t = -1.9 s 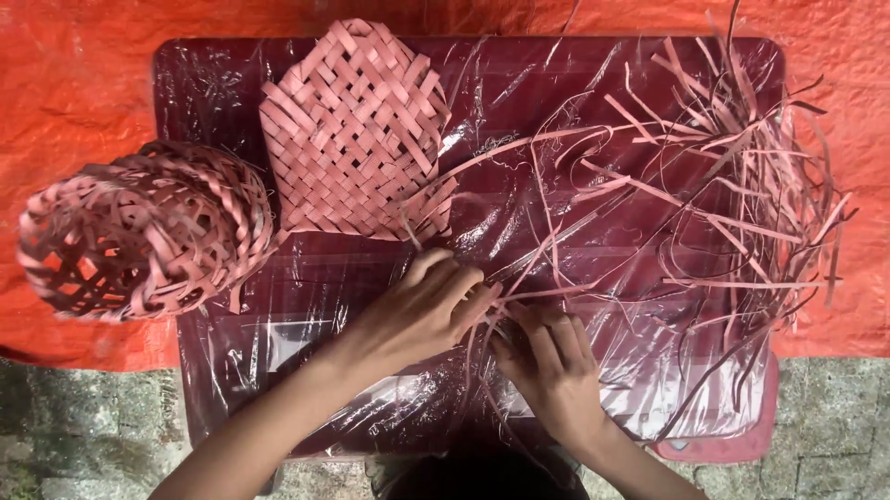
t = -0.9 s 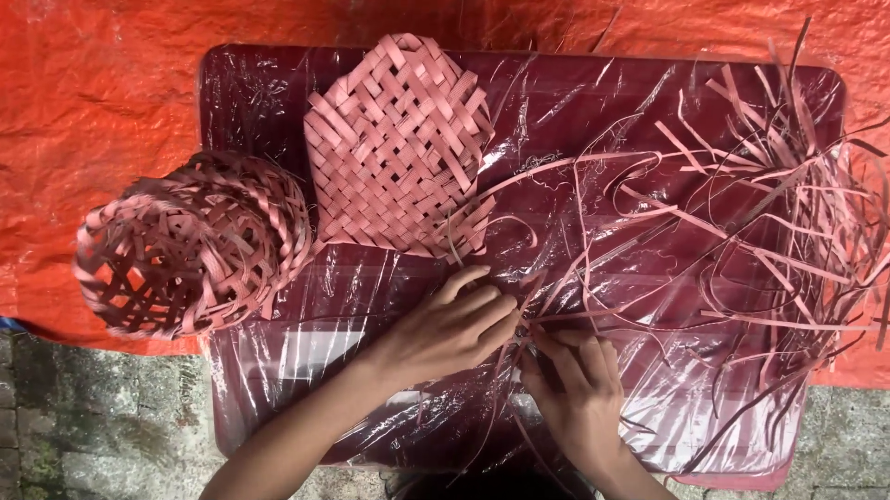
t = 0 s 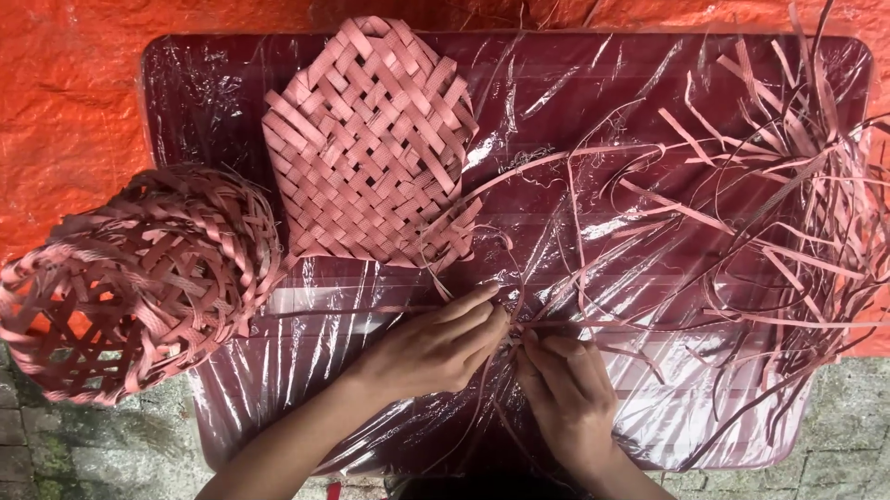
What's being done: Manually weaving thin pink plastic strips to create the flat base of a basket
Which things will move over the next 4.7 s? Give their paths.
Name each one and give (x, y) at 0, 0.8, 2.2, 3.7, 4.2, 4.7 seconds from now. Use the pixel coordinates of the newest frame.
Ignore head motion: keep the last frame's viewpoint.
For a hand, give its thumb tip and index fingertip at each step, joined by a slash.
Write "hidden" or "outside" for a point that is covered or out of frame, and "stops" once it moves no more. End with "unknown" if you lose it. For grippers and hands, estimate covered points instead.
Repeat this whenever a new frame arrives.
small woven base of pink strips: (512, 331) (512, 335) (517, 349) (505, 355) (514, 369) (520, 345)
pile of loose pink strips: (820, 201) (820, 201) (820, 201) hidden (855, 224) (855, 224)
long pink plastic strip: hidden hidden (849, 344) hidden (707, 382) (597, 324)
left hand: (482, 327)/(497, 320) (507, 325)/(507, 274) (495, 334)/(514, 273) (502, 338)/(505, 277) (505, 379)/(458, 377) (520, 356)/(524, 309)
right hand: (520, 354)/(527, 336) (515, 363)/(524, 340) (830, 319)/(848, 308) unknown

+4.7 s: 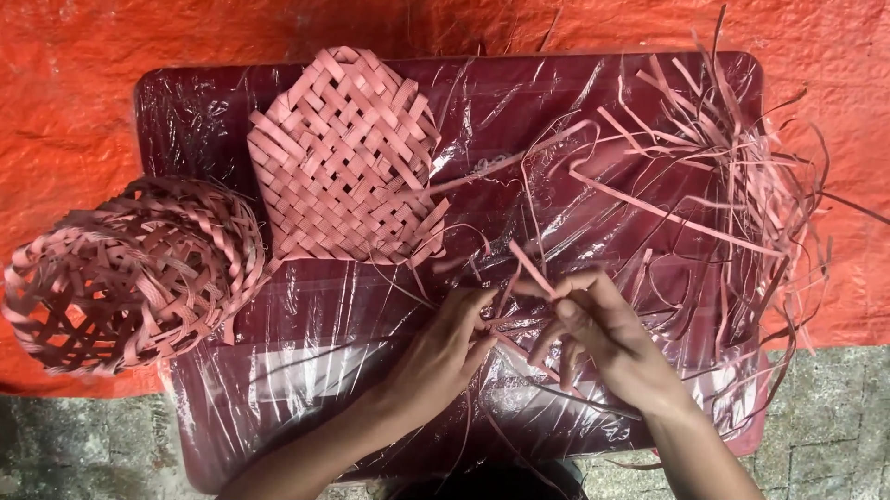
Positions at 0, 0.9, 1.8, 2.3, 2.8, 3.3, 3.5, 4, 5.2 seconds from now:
long pink plastic strip: (553, 293) (550, 344) (554, 328) (541, 332) (566, 335) (576, 344) (552, 332) (562, 331) hidden
left hand: (493, 339)/(493, 294) (483, 341)/(492, 329) (488, 349)/(492, 335) (481, 344)/(497, 335) (499, 348)/(502, 328) (485, 323)/(480, 318) (472, 319)/(461, 324) (475, 328)/(471, 321) (320, 292)/(319, 288)
right hand: (561, 315)/(552, 306) (585, 390)/(572, 381) (602, 346)/(590, 332) (573, 362)/(556, 358) (563, 339)/(538, 321) (558, 338)/(526, 312) (589, 364)/(561, 308) (624, 355)/(680, 308) (503, 345)/(499, 304)

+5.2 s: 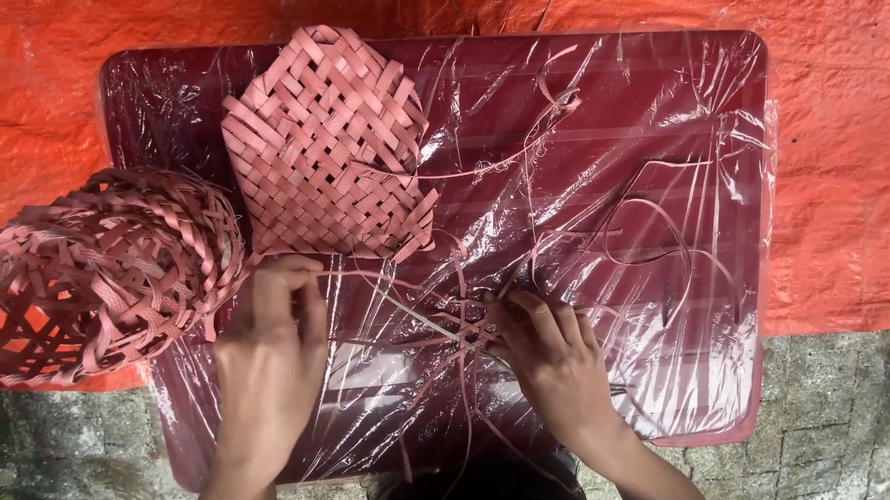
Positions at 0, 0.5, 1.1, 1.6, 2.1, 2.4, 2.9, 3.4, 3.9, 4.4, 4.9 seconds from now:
small woven base of pink strips: (473, 331) (486, 321) (485, 319) (486, 321) (487, 324) (488, 324) (485, 324) (490, 322) (485, 321) (485, 323) (477, 328)
left hand: (299, 290)/(298, 287) (443, 353)/(479, 314) (438, 363)/(480, 313) (442, 364)/(478, 312) (446, 361)/(477, 308) (451, 354)/(478, 308) (448, 346)/(474, 307) (454, 348)/(477, 306) (454, 348)/(473, 311) (446, 359)/(476, 315) (447, 356)/(470, 323)
right hand: (493, 342)/(489, 300) (522, 354)/(521, 317) (544, 343)/(552, 338) (545, 344)/(554, 342) (535, 349)/(529, 333) (535, 352)/(528, 338) (534, 356)/(530, 333) (510, 339)/(510, 322) (511, 335)/(499, 321) (500, 342)/(494, 326) (497, 339)/(499, 326)

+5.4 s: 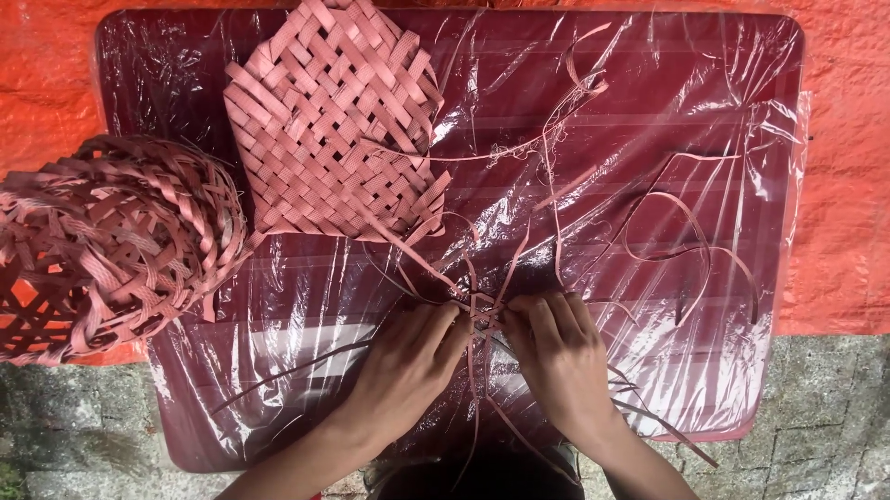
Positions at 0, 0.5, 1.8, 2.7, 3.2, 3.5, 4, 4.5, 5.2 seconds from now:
small woven base of pink strips: (483, 317) (485, 321) (487, 324) (458, 317) (471, 338) (463, 353) hidden hidden hidden
thin pink strip with tapered end: hidden hidden hidden hidden (496, 292) (497, 307) (456, 321) (492, 294) (487, 288)
left hand: (430, 350)/(462, 316) (470, 344)/(462, 323) (480, 341)/(465, 324) (454, 334)/(449, 331) (448, 349)/(442, 339) (434, 365)/(446, 334) (426, 423)/(437, 415) (495, 372)/(508, 313) (493, 330)/(523, 318)
right hand: (510, 315)/(518, 314) (523, 298)/(528, 307) (534, 347)/(544, 338) (703, 278)/(718, 298) (518, 352)/(520, 347) (462, 349)/(479, 346) (505, 369)/(524, 369) (701, 319)/(699, 311) (630, 343)/(655, 309)

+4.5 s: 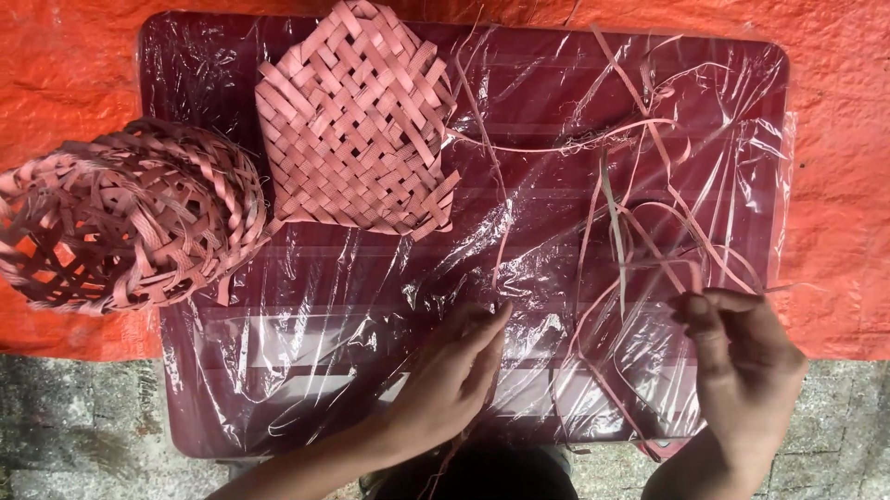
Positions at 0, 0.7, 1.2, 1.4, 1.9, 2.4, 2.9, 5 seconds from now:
thin pink strip with tapered end: (498, 285) (495, 279) (492, 296) (489, 302) (484, 280) (462, 266) (461, 267) (450, 266)
pale grey-pink strip: (615, 229) (623, 235) (619, 328) (544, 373) (490, 302) (524, 311) (487, 274) (482, 263)
left hand: (499, 361)/(514, 300) (498, 321)/(528, 307) (529, 330)/(521, 332) (532, 343)/(524, 337) (464, 330)/(499, 305) (472, 329)/(499, 300) (466, 335)/(491, 299) (507, 350)/(490, 302)
right hand: (696, 312)/(693, 306) (629, 337)/(653, 307) (611, 416)/(608, 395) (552, 410)/(549, 410) (555, 377)/(554, 381) (545, 377)/(534, 366) (504, 332)/(501, 340) unknown

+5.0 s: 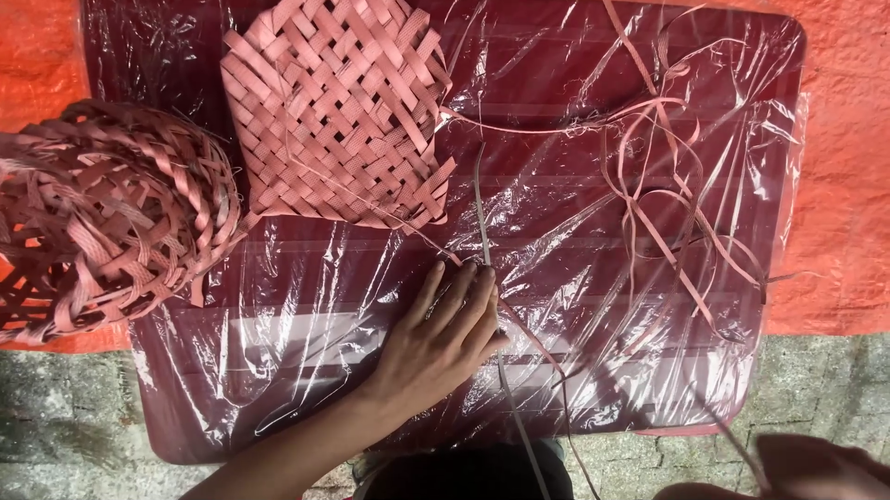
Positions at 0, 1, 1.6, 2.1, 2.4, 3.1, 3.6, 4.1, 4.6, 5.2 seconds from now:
thin pink strip with tapered end: (453, 258) (463, 260) (460, 258) (461, 261) (461, 260) (468, 269) stops
narrow pink plastic strip: hidden (510, 260) (510, 254) (506, 254) (506, 254) (511, 238) stops
flat pink plastic strip: hidden hidden (636, 266) (755, 288) (828, 359) (492, 278) (499, 279) (519, 259) (492, 284) (507, 277)
left hand: (512, 344)/(495, 295) (473, 331)/(501, 297) (497, 331)/(501, 288) (486, 336)/(496, 295) (477, 346)/(491, 300) (468, 340)/(474, 318) (448, 330)/(478, 304) (466, 369)/(485, 321) (416, 377)/(479, 308) (501, 338)/(493, 299)

